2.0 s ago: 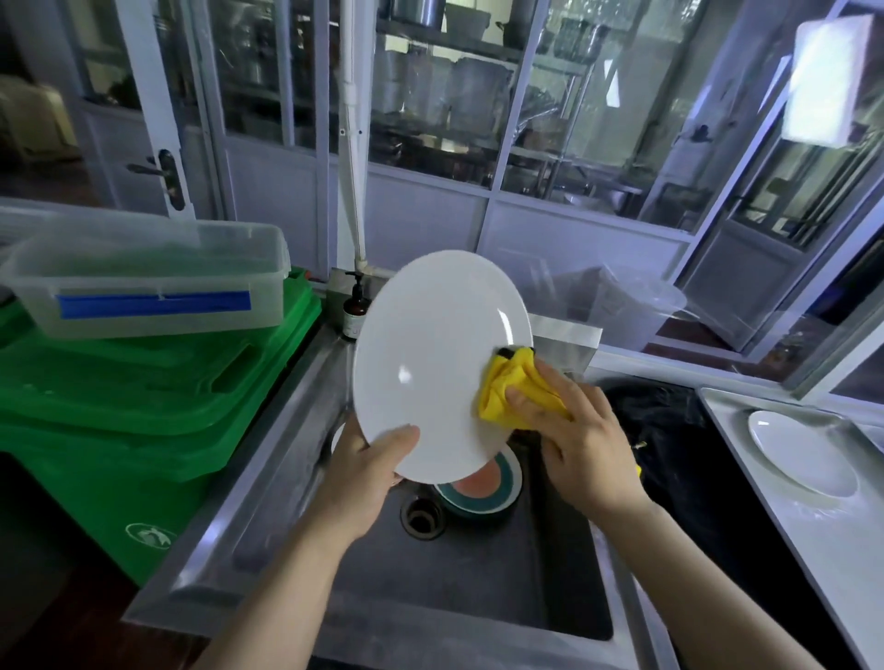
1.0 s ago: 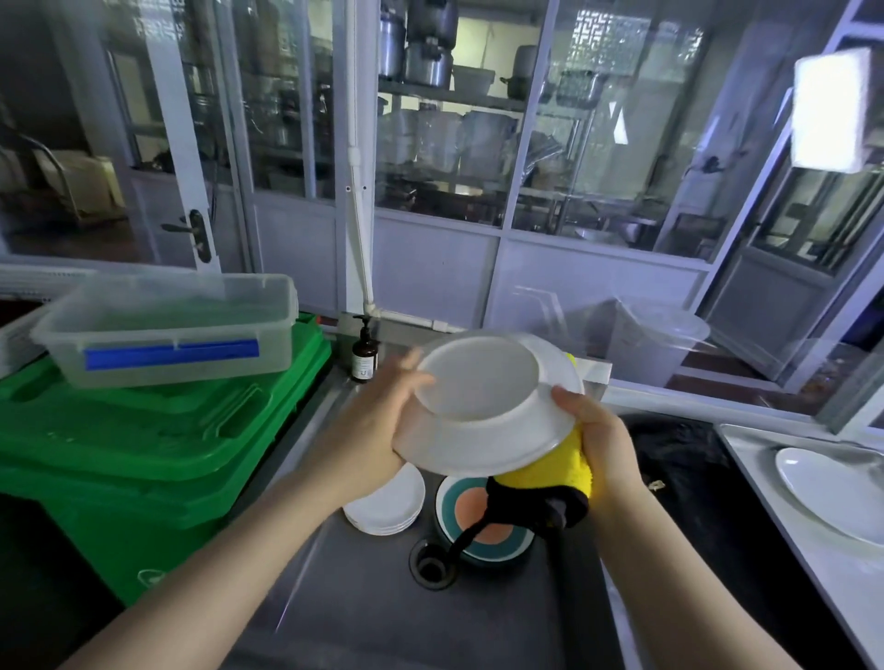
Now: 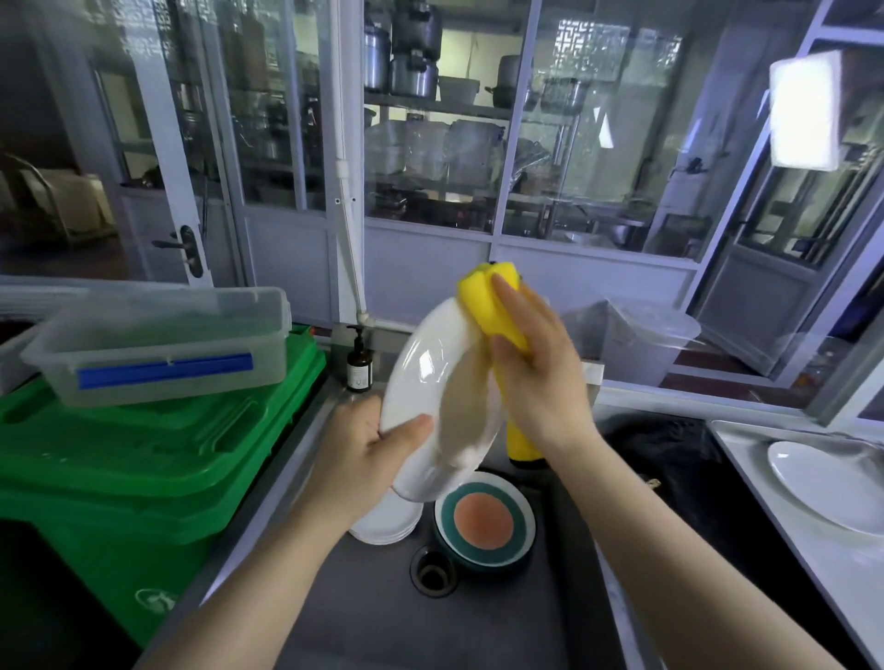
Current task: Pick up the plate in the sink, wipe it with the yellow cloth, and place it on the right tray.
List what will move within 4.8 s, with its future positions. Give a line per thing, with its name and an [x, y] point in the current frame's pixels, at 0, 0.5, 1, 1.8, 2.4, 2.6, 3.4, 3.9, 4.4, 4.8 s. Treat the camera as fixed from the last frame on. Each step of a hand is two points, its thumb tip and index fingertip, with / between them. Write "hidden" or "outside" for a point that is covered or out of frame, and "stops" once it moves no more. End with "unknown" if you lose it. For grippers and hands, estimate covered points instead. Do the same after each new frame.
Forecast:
white round plate: [445, 398] [414, 414] [375, 367] [422, 402] [377, 362] [387, 359] [431, 393] [426, 430] [397, 328] [414, 355]
yellow cloth with black trim: [497, 315] [444, 320] [416, 409] [430, 374] [461, 400] [381, 437] [493, 509] [541, 494] [487, 371] [466, 414]
left hand: [426, 417]/[415, 422] [394, 424]/[410, 407] [337, 389]/[341, 362] [387, 415]/[403, 394] [334, 382]/[339, 351] [343, 383]/[357, 365] [374, 420]/[374, 392] [351, 376]/[372, 381] [366, 335]/[379, 323] [392, 369]/[387, 352]
right hand: [501, 338]/[495, 277] [478, 344]/[444, 283] [449, 453]/[414, 398] [466, 391]/[431, 340] [473, 431]/[460, 373] [398, 480]/[365, 427] [482, 395]/[480, 378] [503, 372]/[492, 384] [478, 386]/[489, 324] [472, 454]/[454, 387]

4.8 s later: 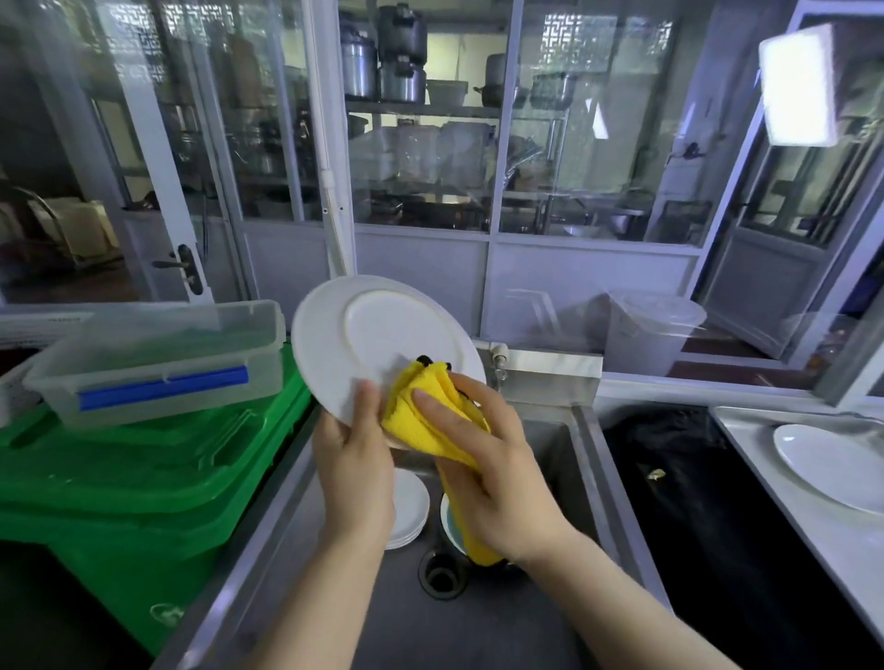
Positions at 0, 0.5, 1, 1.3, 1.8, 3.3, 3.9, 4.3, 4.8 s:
white round plate: [388, 359] [485, 455] [508, 561] [493, 544] [599, 527] [840, 485] [855, 465] [849, 466] [845, 466]
yellow cloth with black trim: [431, 414] [580, 464] [634, 668] outside outside stops
left hand: [364, 374]/[364, 358] [449, 454]/[458, 447] [478, 555]/[487, 546] [464, 540]/[474, 536] [584, 561]/[573, 545] [767, 456]/[745, 431] [741, 444]/[744, 433] [734, 447]/[740, 436] [739, 452]/[747, 443]
right hand: [452, 454]/[426, 388] [597, 491]/[577, 438] outside/[621, 633] outside/[631, 655] [624, 501]/[582, 515] outside/[875, 525] [877, 491]/[868, 492] [872, 501]/[873, 516] [865, 502]/[859, 529]

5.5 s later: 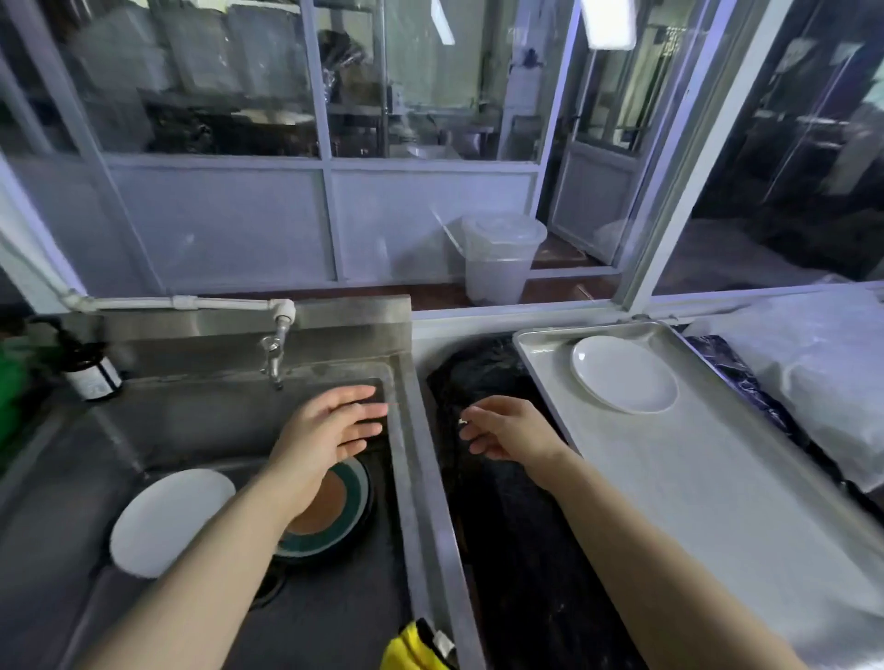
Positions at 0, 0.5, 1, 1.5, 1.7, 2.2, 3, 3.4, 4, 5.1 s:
white round plate: [168, 519] [168, 519] [168, 519] [168, 519] [181, 517] [186, 532] [96, 552] outside [83, 587] [252, 618]
left hand: [358, 406]/[374, 392] outside outside [41, 659]/[61, 642] outside/[65, 654] outside/[59, 659] outside outside outside outside
right hand: [467, 412]/[461, 421] [185, 534]/[179, 544] [185, 579]/[182, 572] [196, 542]/[205, 561] [205, 544]/[213, 553] [212, 560]/[214, 559] [158, 543]/[152, 544] [75, 564]/[29, 549] [182, 547]/[136, 524] [330, 526]/[316, 520]

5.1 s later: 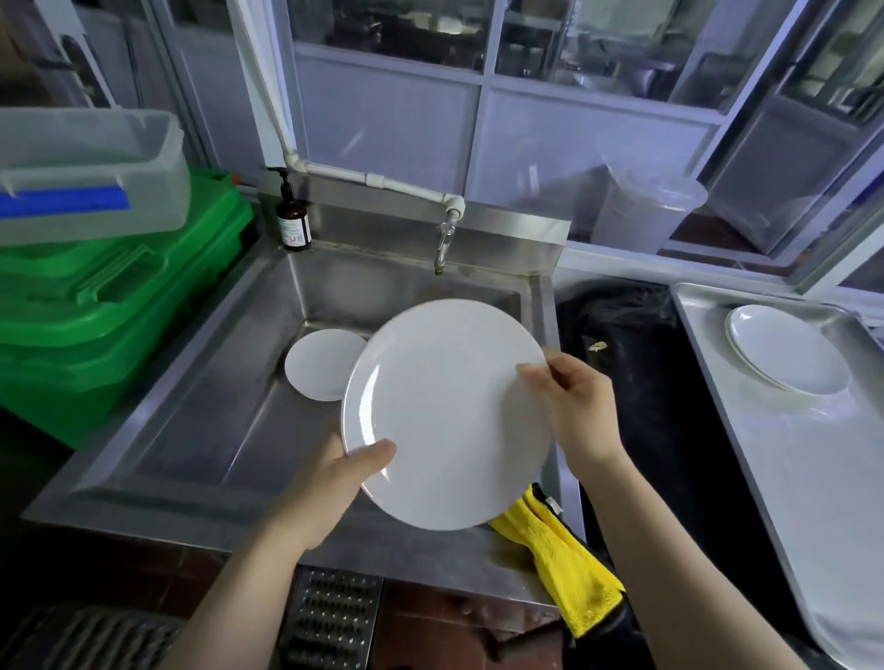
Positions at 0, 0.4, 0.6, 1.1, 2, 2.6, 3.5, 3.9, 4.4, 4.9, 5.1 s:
yellow cloth with black trim: [559, 560] [559, 560] [527, 521] [510, 332] outside outside outside outside outside outside outside
white round plate: [447, 413] [410, 403] [393, 387] [356, 278] outside outside outside outside outside outside outside
left hand: [406, 445]/[410, 426] [364, 432]/[369, 403] [350, 420]/[354, 392] [304, 314]/[316, 283] outside outside outside outside outside [185, 37]/outside [155, 61]/outside
right hand: [523, 365]/[516, 355] [518, 494]/[536, 458] [516, 537]/[521, 482] [501, 314]/[524, 268] outside outside outside outside outside outside outside

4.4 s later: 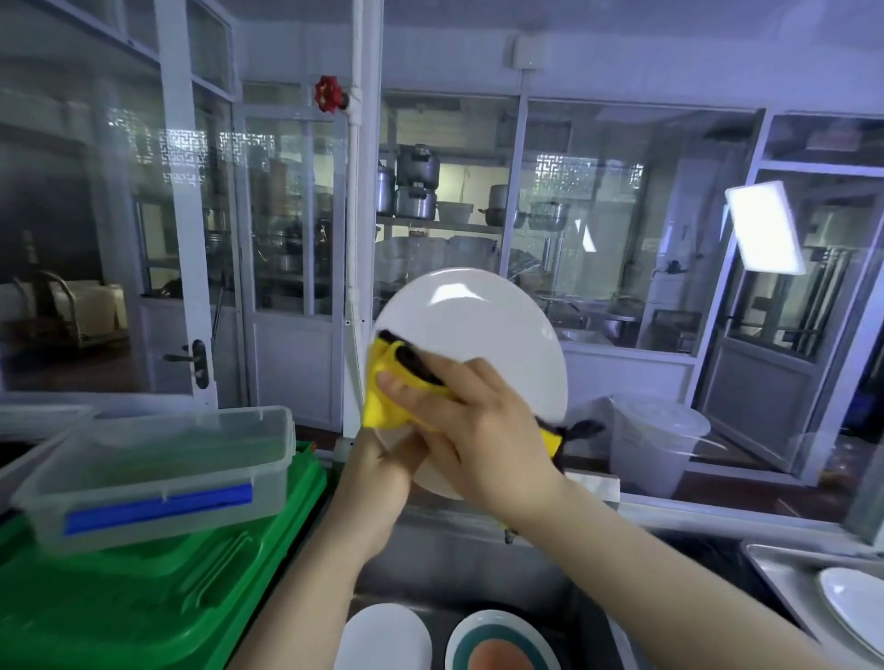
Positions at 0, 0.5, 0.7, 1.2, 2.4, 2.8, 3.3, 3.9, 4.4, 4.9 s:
yellow cloth with black trim: [401, 384] [398, 405] [398, 426] [459, 413] [489, 338] [472, 358] [436, 512] [540, 504] [516, 563] [559, 581]
white round plate: [468, 380] [465, 395] [461, 396] [426, 372] [461, 425] [464, 442] [426, 426] [454, 443] [517, 475] [477, 453]
left hand: [436, 428]/[447, 403] [438, 456]/[451, 424] [439, 488]/[442, 443] [362, 401]/[385, 381] [390, 428]/[420, 419] [395, 426]/[419, 426] [365, 456]/[384, 443] [400, 474]/[408, 443] [452, 532]/[475, 471] [357, 451]/[413, 450]
right hand: [427, 405]/[388, 367] [418, 427]/[382, 389] [422, 443]/[379, 419] [483, 421]/[439, 414] [507, 354]/[479, 304] [491, 373]/[454, 336] [464, 546]/[420, 495] [530, 471]/[526, 425] [605, 410]/[518, 418] [552, 454]/[526, 435]

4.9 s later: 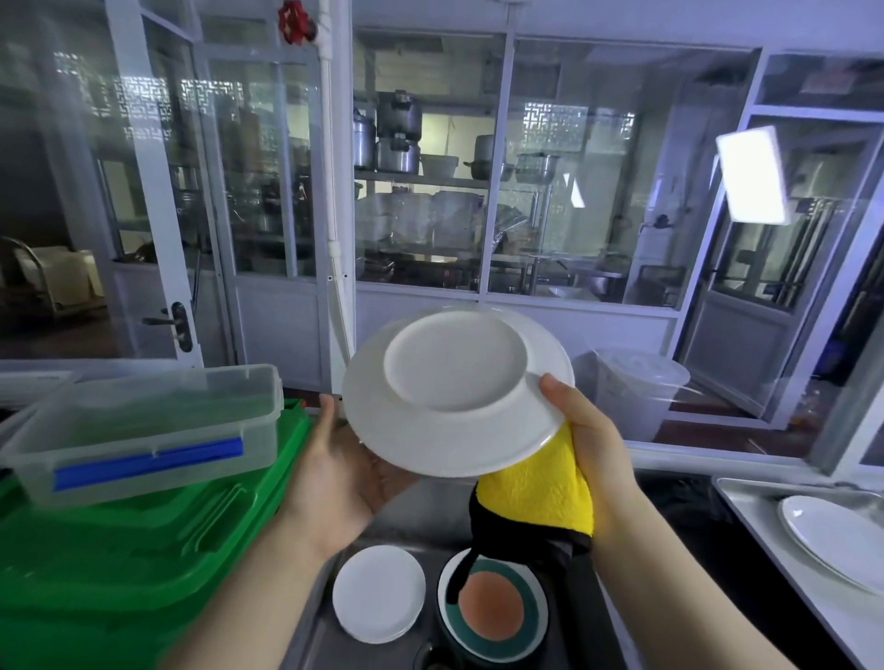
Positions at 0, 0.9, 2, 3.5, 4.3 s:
yellow cloth with black trim: [536, 500] [411, 456] [440, 430] [452, 443] [455, 522]
white round plate: [459, 391] [375, 369] [407, 420] [330, 407] [359, 417]
left hand: [339, 393]/[397, 392] [360, 417]/[380, 390] [390, 461]/[391, 424] [312, 441]/[306, 409] [322, 452]/[336, 419]
right hand: [531, 387]/[507, 373] [429, 483]/[378, 448] [458, 448]/[420, 403] [434, 414]/[413, 380] [451, 396]/[433, 408]

